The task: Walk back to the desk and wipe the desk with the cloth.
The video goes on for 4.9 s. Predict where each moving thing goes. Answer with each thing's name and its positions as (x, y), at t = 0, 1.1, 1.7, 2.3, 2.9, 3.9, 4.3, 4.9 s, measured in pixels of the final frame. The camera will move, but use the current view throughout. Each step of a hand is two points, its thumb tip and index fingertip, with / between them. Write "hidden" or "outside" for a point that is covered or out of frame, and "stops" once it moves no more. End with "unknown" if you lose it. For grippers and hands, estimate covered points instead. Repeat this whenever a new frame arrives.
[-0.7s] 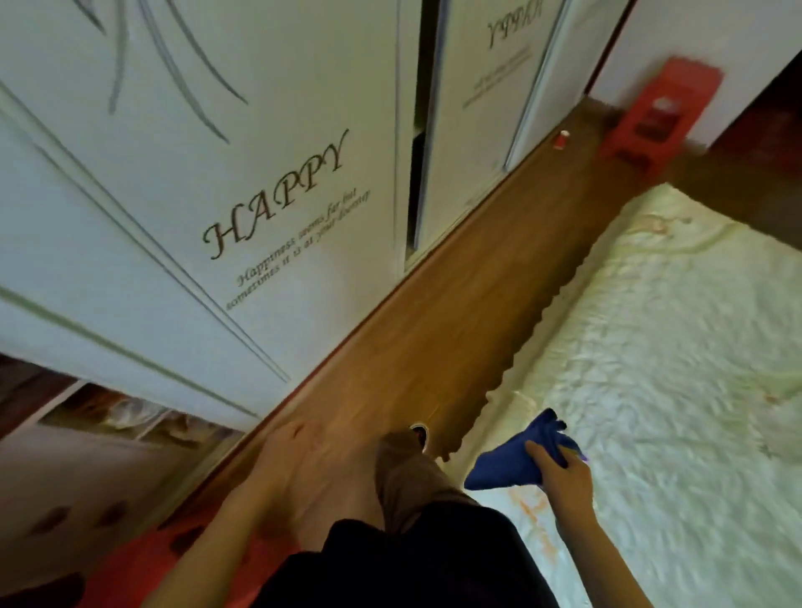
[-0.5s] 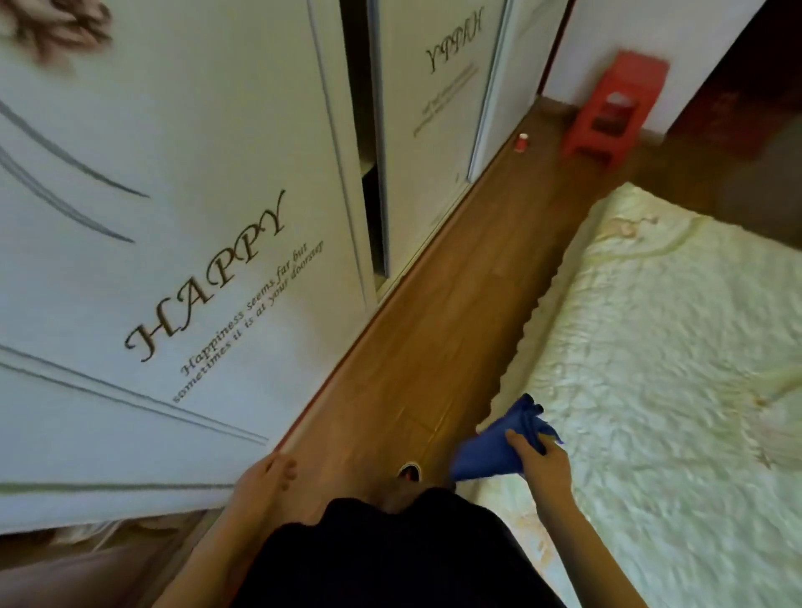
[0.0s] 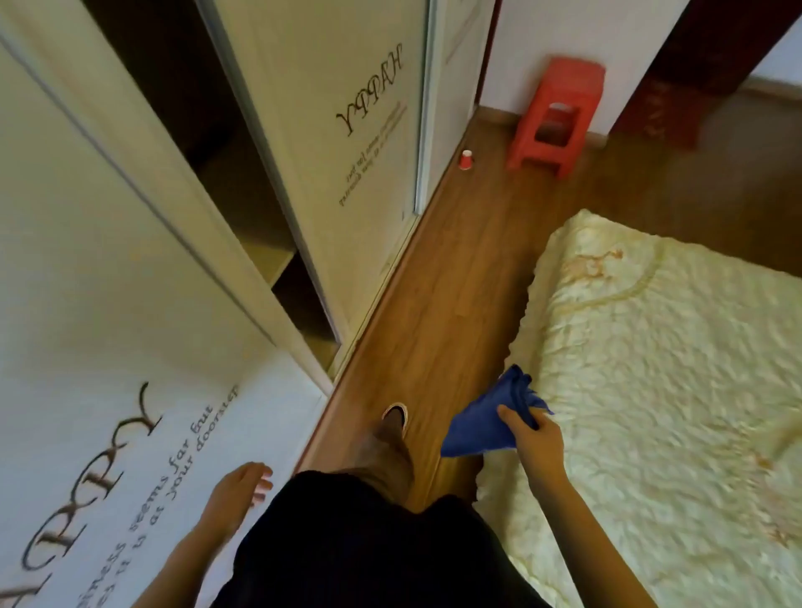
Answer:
blue cloth: (491, 420) (614, 114) (675, 70) (763, 30) outside outside outside outside
left hand: (260, 475)/(274, 485) (450, 146)/(456, 154) (576, 29)/(579, 33) (645, 27)/(649, 31) outside/(773, 3) outside outside outside
right hand: (500, 409)/(506, 422) (623, 110)/(621, 117) (683, 68)/(684, 68) (771, 30)/(770, 31) outside outside outside outside

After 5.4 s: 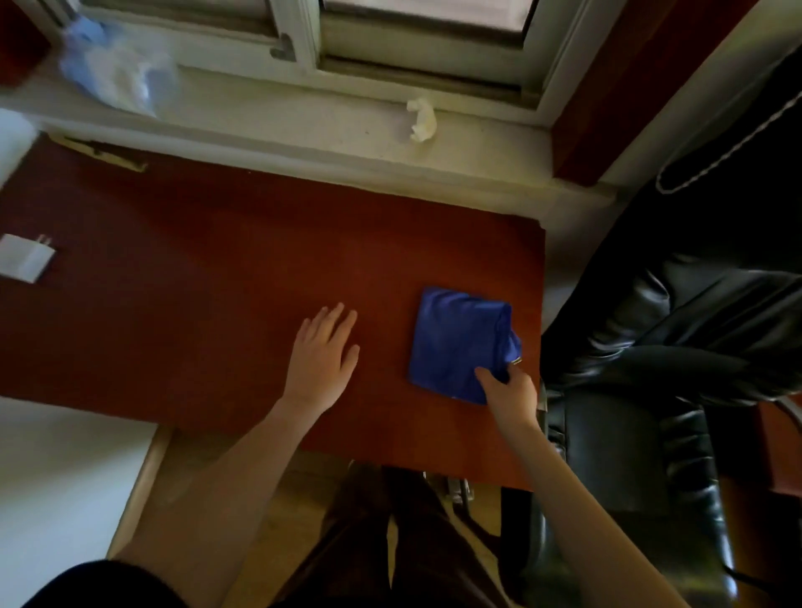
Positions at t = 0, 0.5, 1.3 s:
blue cloth: (462, 343) (464, 327) (468, 238)
right hand: (476, 368)/(486, 373) (431, 340)/(442, 306) (453, 249)/(465, 228)

